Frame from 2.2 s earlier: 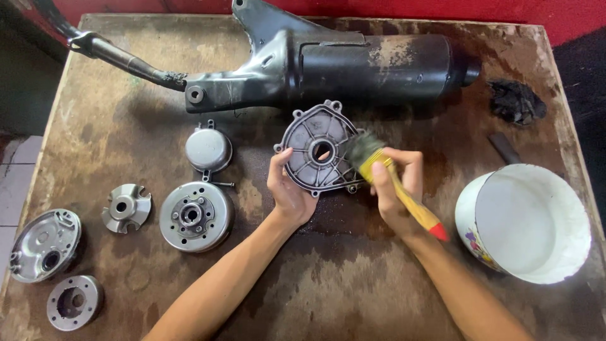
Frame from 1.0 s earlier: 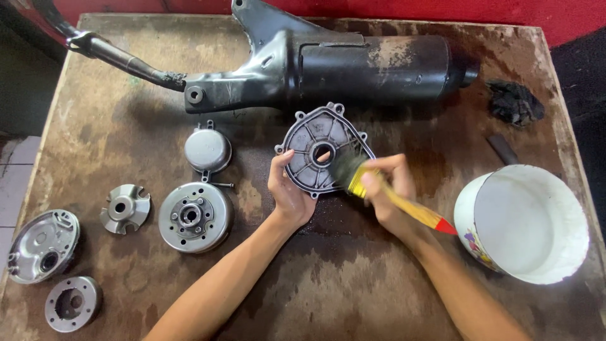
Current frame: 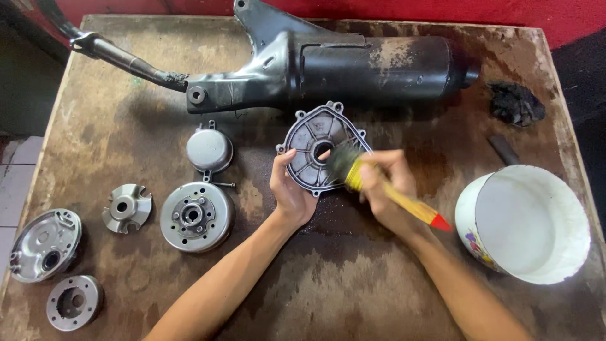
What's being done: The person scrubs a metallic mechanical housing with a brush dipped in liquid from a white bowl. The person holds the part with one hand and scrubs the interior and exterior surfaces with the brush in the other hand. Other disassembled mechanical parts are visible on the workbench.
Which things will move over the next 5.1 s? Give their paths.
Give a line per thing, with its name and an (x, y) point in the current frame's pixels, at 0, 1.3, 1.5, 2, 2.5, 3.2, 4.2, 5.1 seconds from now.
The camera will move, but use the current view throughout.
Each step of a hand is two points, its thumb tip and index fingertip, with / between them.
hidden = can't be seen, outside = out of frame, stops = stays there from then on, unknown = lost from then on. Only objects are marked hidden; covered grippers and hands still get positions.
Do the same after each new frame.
yellow paintbrush with red tip: (387, 189) (400, 184) (399, 186) (404, 193) (399, 196) (398, 192) (402, 184) (392, 202)
right hand: (364, 171)/(367, 160) (379, 162)/(387, 151) (382, 168)/(387, 157) (375, 175)/(377, 167) (369, 179)/(371, 173) (375, 170)/(378, 164) (385, 162)/(389, 152) (363, 183)/(366, 178)

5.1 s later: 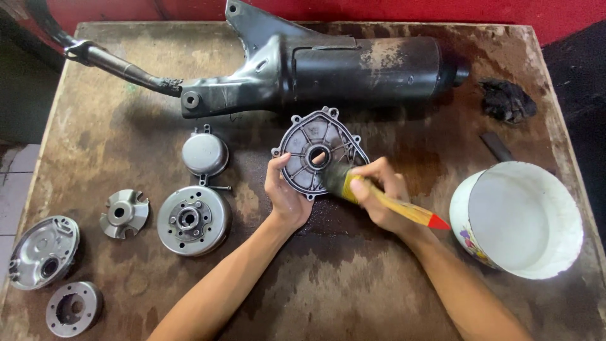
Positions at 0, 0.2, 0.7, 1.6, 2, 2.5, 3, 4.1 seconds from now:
yellow paintbrush with red tip: (385, 201) (391, 185) (395, 187) (387, 197) (397, 184) (394, 190) (393, 190) (396, 183)
right hand: (357, 183)/(360, 178) (374, 163)/(379, 154) (372, 166)/(373, 159) (357, 180)/(359, 174) (376, 162)/(379, 154) (366, 172)/(365, 167) (366, 173)/(365, 168) (376, 161)/(377, 152)

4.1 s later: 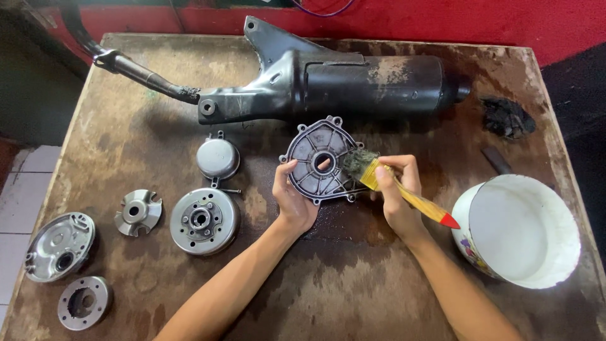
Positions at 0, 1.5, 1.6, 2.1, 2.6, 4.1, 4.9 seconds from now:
yellow paintbrush with red tip: (400, 191) (395, 198) (399, 200) (399, 195) (401, 198) (395, 196) outside
right hand: (381, 169)/(382, 161) (371, 178)/(373, 172) (375, 179)/(375, 173) (377, 174)/(375, 171) (375, 179)/(374, 176) (373, 177)/(373, 170) (556, 200)/(557, 205)

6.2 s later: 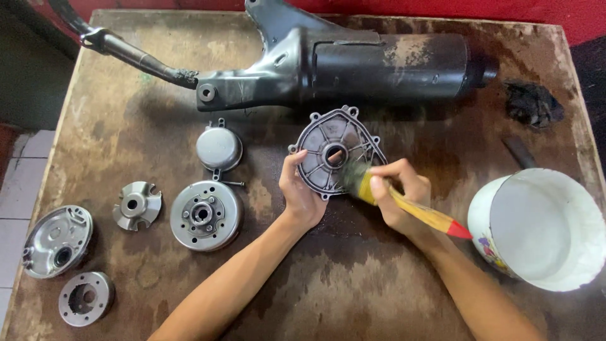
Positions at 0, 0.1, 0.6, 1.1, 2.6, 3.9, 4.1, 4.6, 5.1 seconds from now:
yellow paintbrush with red tip: (402, 203) (410, 191) (404, 197) (403, 201) (412, 189) (410, 197) (415, 189) (419, 182) (411, 189)
right hand: (381, 171)/(382, 165) (380, 172)/(380, 167) (370, 182)/(370, 180) (376, 177)/(378, 171) (385, 171)/(381, 169) (380, 175)/(381, 172) (405, 161)/(406, 154) (401, 160)/(397, 156) (379, 173)/(377, 172)

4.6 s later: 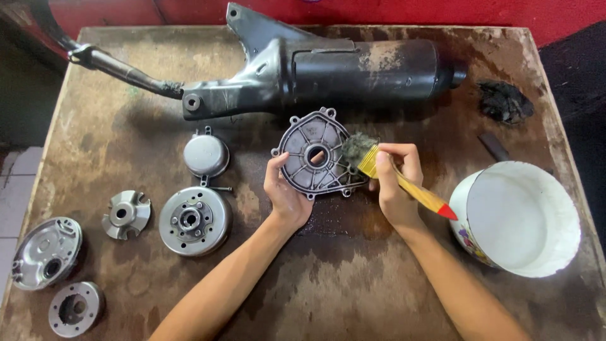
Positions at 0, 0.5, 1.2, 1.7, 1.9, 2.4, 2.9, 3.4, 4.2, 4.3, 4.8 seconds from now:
yellow paintbrush with red tip: (399, 180) (392, 187) (394, 180) (384, 191) (380, 198) (385, 185) (381, 194) (378, 198) (398, 184) (391, 197) (388, 186)
right hand: (379, 159)/(377, 156) (360, 173)/(359, 172) (379, 158)/(379, 151) (353, 179)/(352, 176) (358, 175)/(360, 169) (364, 166)/(366, 159) (350, 182)/(350, 177) (360, 170)/(361, 162) (387, 159)/(385, 154) (372, 169)/(373, 165) (369, 162)/(374, 151)

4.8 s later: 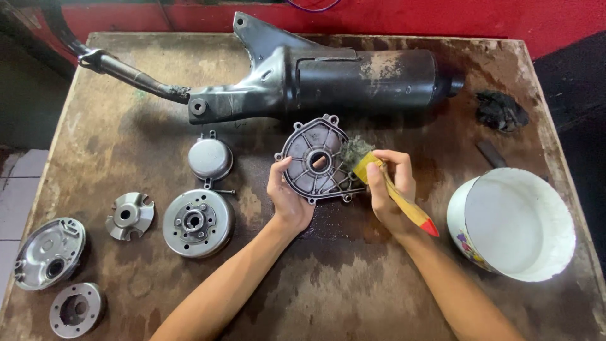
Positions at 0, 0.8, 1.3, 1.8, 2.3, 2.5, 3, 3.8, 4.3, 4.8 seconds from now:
yellow paintbrush with red tip: (389, 189) (386, 200) (388, 198) (393, 188) (387, 202) (385, 201) (396, 186) (390, 196) (387, 204) (387, 193)
right hand: (371, 166)/(376, 155) (356, 185)/(356, 180) (369, 175)/(372, 168) (373, 168)/(377, 162) (357, 186)/(358, 180) (366, 177)/(363, 171) (377, 166)/(379, 157) (359, 181)/(359, 176) (362, 179)/(365, 175) (370, 170)/(375, 163)

